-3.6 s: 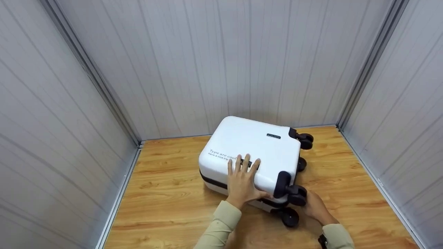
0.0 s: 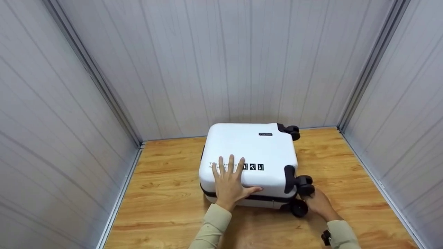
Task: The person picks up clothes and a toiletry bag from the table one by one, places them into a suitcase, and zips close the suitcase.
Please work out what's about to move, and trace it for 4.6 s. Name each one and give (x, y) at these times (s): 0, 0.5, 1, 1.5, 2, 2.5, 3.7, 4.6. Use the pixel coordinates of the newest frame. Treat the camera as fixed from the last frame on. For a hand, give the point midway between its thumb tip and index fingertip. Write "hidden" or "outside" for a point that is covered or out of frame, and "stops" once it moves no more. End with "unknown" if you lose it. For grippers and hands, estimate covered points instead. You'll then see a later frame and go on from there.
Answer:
right hand: (299, 191) (300, 196) (299, 198) (301, 195) (304, 197) (294, 200) (290, 200) (284, 200)

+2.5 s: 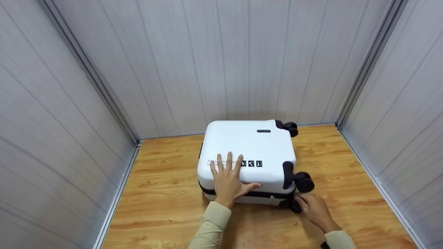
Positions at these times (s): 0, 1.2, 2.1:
right hand: (292, 197) (288, 197) (282, 197)

